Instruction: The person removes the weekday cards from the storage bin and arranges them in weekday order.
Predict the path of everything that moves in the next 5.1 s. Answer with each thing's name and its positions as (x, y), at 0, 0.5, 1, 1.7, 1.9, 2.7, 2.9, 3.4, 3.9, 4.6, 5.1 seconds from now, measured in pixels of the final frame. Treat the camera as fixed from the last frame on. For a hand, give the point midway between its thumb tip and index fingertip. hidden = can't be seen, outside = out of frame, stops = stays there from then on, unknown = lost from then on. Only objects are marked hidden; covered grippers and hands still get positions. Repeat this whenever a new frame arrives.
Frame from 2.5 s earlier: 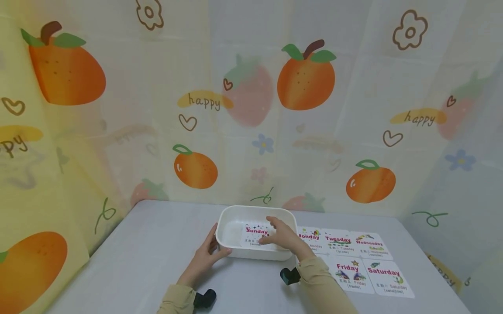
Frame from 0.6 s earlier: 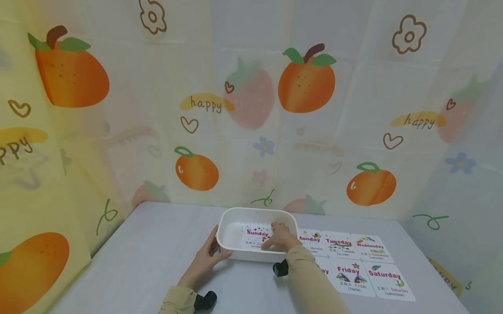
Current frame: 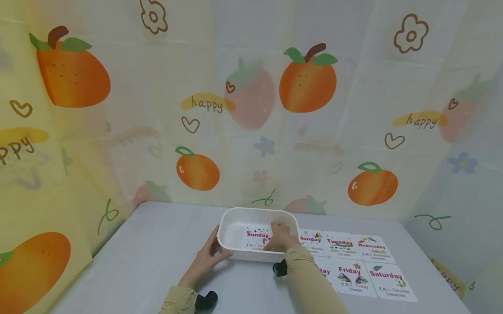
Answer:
Sunday flashcard: (258, 239) (258, 239) (258, 237) (260, 231) (261, 228) (270, 231) (275, 235) (284, 253) (294, 270) (313, 295) (320, 305)
right hand: (263, 235) (261, 238) (261, 236) (268, 224) (269, 222) (278, 225) (282, 229) (292, 245) (300, 259) (316, 278) (323, 292)

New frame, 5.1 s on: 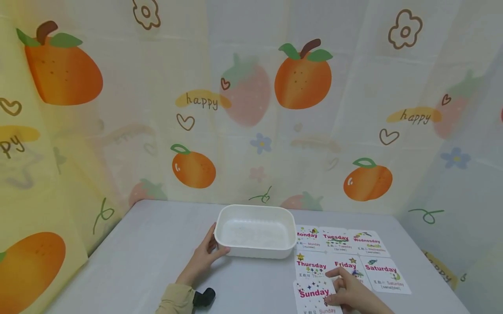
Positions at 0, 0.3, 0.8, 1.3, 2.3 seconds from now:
right hand: (319, 286) (322, 292) (323, 297) stops

